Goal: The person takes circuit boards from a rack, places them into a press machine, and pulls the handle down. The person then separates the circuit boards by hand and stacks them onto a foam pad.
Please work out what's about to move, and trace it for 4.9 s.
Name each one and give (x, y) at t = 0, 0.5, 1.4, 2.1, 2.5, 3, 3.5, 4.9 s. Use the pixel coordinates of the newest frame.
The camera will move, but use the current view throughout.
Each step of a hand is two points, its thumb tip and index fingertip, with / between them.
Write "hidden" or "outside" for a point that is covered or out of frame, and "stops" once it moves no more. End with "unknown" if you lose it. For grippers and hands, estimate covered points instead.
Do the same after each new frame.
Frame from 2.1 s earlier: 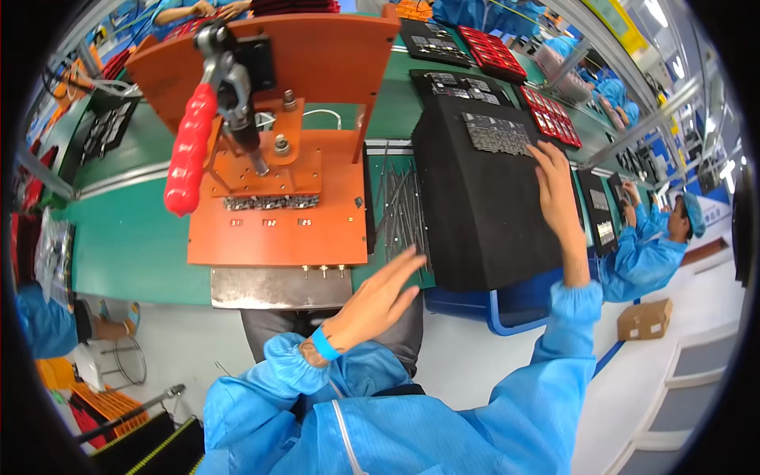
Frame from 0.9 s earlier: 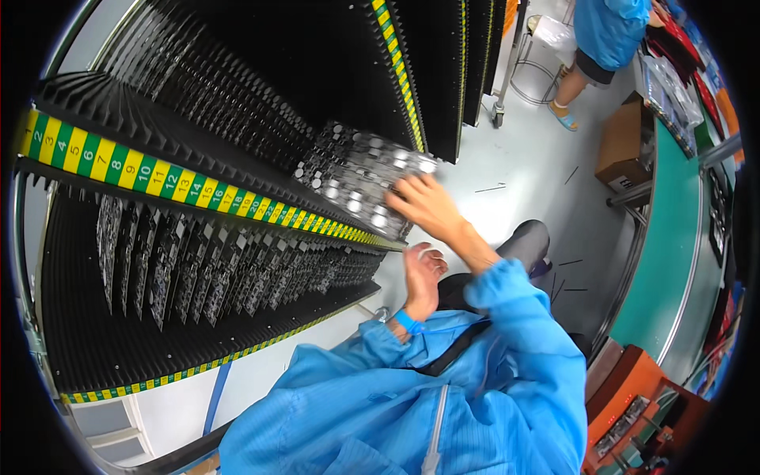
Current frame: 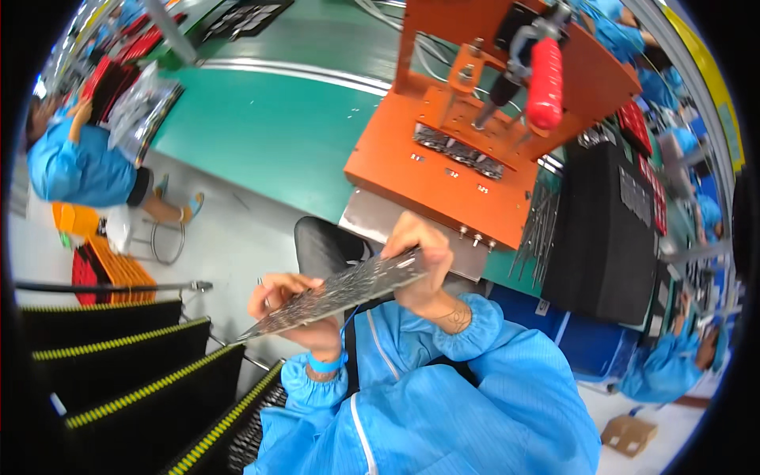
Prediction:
red press handle: (545, 83) (545, 83) (545, 83) (531, 103) outside stops
circuit board strip: (458, 152) (458, 152) (458, 152) (458, 152) (458, 152) (458, 152) (463, 158) (406, 233)
circuit board strip: (338, 302) (433, 229) (337, 259) (352, 263) (364, 252) (409, 217) (537, 262) (455, 141)
circuit board strip: (335, 285) (435, 208) (492, 212) stops
left hand: (266, 321)/(270, 281) (340, 238)/(371, 214) (314, 237)/(336, 242) (338, 278)/(331, 247) (337, 264)/(339, 245) (411, 178)/(419, 166) (416, 141)/(420, 131) (349, 252)/(355, 231)
right hand: (438, 258)/(392, 251) (544, 198)/(489, 201) (498, 188)/(515, 199) (503, 100)/(479, 100) outside (438, 250)/(431, 205) (565, 277)/(525, 249) (466, 165)/(466, 130)

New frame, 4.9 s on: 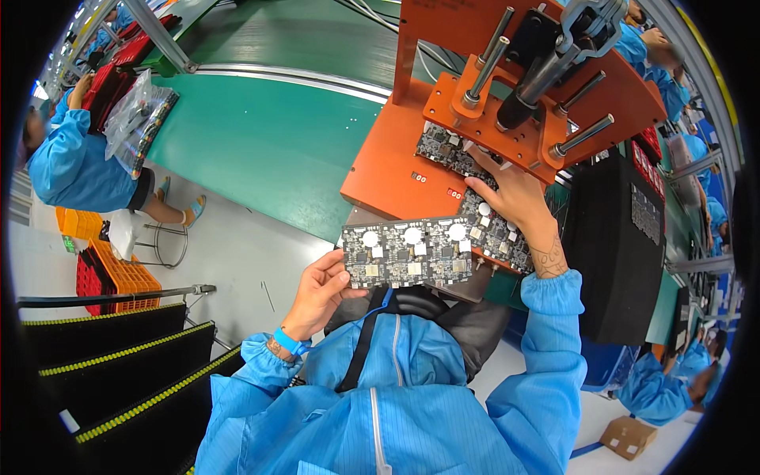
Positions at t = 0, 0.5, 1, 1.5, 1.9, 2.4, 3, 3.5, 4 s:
red press handle: outside outside outside outside outside outside (575, 124) stops
circuit board strip: (407, 253) (414, 253) (420, 254) (423, 253) (353, 269) (335, 286) (376, 234) (380, 228) (380, 250)
right hand: (472, 181)/(473, 142) (471, 181)/(473, 141) (470, 183)/(471, 145) (470, 185)/(472, 146) (568, 198)/(567, 173) unknown

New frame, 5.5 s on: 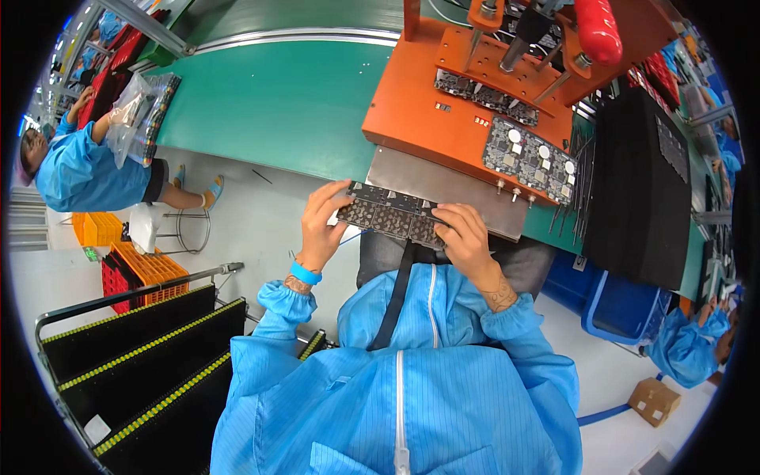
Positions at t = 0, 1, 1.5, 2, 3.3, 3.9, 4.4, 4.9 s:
circuit board strip: (393, 215) (721, 232) (669, 194) (674, 198) (691, 233) stops
circuit board strip: (486, 97) (486, 97) (486, 97) (486, 97) (486, 97) (486, 97) (494, 87) (453, 76)
circuit board strip: (531, 160) (531, 160) (531, 160) (531, 160) (531, 160) (531, 160) (531, 160) (557, 184)
black foam pad: (659, 190) (659, 190) (660, 184) (671, 194) (693, 215) stops
circuit board strip: (672, 147) (672, 147) (672, 147) (685, 146) (693, 192) stops
left hand: (354, 213)/(351, 193) (561, 241)/(562, 243) (635, 254)/(647, 233) (646, 259)/(663, 227) (620, 286)/(635, 267) (454, 230)/(455, 220) (442, 69)/(440, 65) (404, 85)/(399, 77)
right hand: (443, 227)/(443, 224) (705, 265)/(715, 250) (691, 226)/(698, 212) (701, 267)/(701, 249) (701, 271)/(711, 256) unknown

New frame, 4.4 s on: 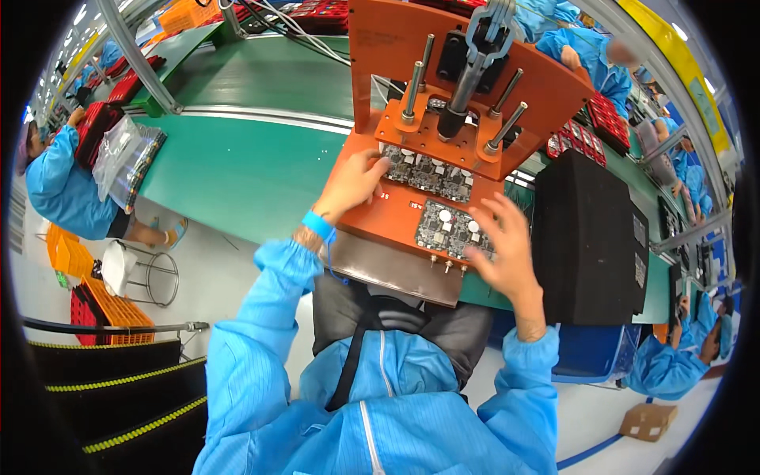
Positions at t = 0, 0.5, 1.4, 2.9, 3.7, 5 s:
circuit board strip: (426, 173) (389, 167) (327, 249) (331, 290) (356, 256) (351, 272)
circuit board strip: (456, 233) (489, 252) (418, 171) (414, 188) stops
left hand: (384, 159)/(383, 154) (349, 175)/(347, 167) (295, 276)/(292, 265) (334, 276)/(330, 263) (323, 245)/(320, 229) (325, 264)/(317, 249)
right hand: (470, 249)/(477, 211) (495, 286)/(508, 244) (433, 191)/(424, 161) (356, 288)/(356, 257) (388, 272)/(402, 256) (389, 279)/(396, 276)

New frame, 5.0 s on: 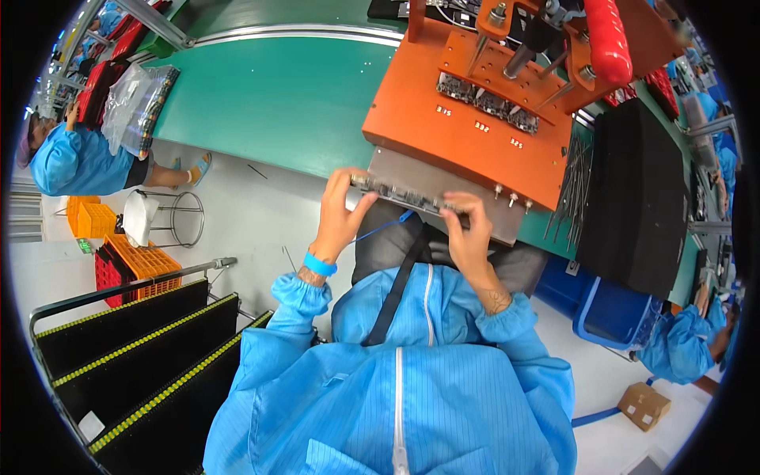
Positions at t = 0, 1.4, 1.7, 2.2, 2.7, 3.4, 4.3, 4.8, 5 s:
red press handle: (607, 33) (607, 33) (607, 33) (607, 33) (607, 33) (607, 33) (607, 33) (618, 52) outside
circuit board strip: (407, 198) (659, 150) hidden hidden hidden (671, 171) stops
circuit board strip: hidden hidden hidden (315, 438) (328, 384) (356, 228) (396, 223) (418, 250) (405, 241)
circuit board strip: hidden hidden hidden (289, 418) (294, 347) (344, 201) (525, 164) (528, 177) (528, 177)
left hand: (373, 189)/(365, 171) (456, 248)/(459, 240) (420, 221)/(418, 212) (365, 279)/(355, 267) (335, 379)/(322, 374) (285, 280)/(292, 233) (384, 211)/(395, 201) (406, 275)/(407, 230) (396, 263)/(391, 218)
right hand: (446, 207)/(454, 204) (663, 188)/(662, 166) (354, 319)/(328, 325) (313, 416)/(306, 427) (326, 351)/(311, 371) (414, 193)/(409, 176) (549, 137)/(567, 129) unknown

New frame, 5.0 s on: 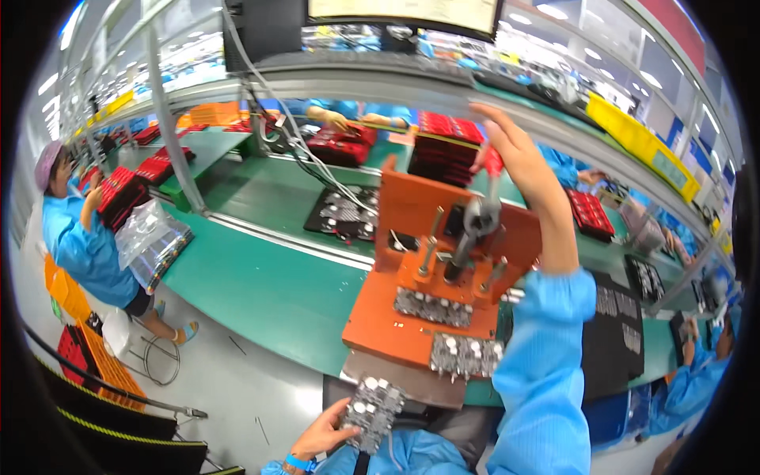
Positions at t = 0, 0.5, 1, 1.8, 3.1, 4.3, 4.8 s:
red press handle: (492, 160) hidden hidden hidden hidden (479, 273) (479, 273)
circuit board strip: (433, 308) (433, 308) (435, 308) (355, 377) (403, 390) (367, 397) (381, 372)
circuit board strip: (370, 413) (371, 401) (493, 388) (438, 321) (423, 297) (429, 313) (429, 313)
left hand: (364, 428)/(359, 398) (362, 401)/(372, 376) (403, 299)/(400, 292) (316, 393)/(308, 377) (356, 392)/(358, 375) (360, 383)/(353, 370) (344, 373)/(341, 361)
right hand: (491, 131)/(481, 120) (397, 424)/(366, 392) (518, 397)/(472, 384) (448, 346)/(444, 319) (431, 323)/(426, 293) (390, 392)/(388, 364) (412, 385)/(417, 383)

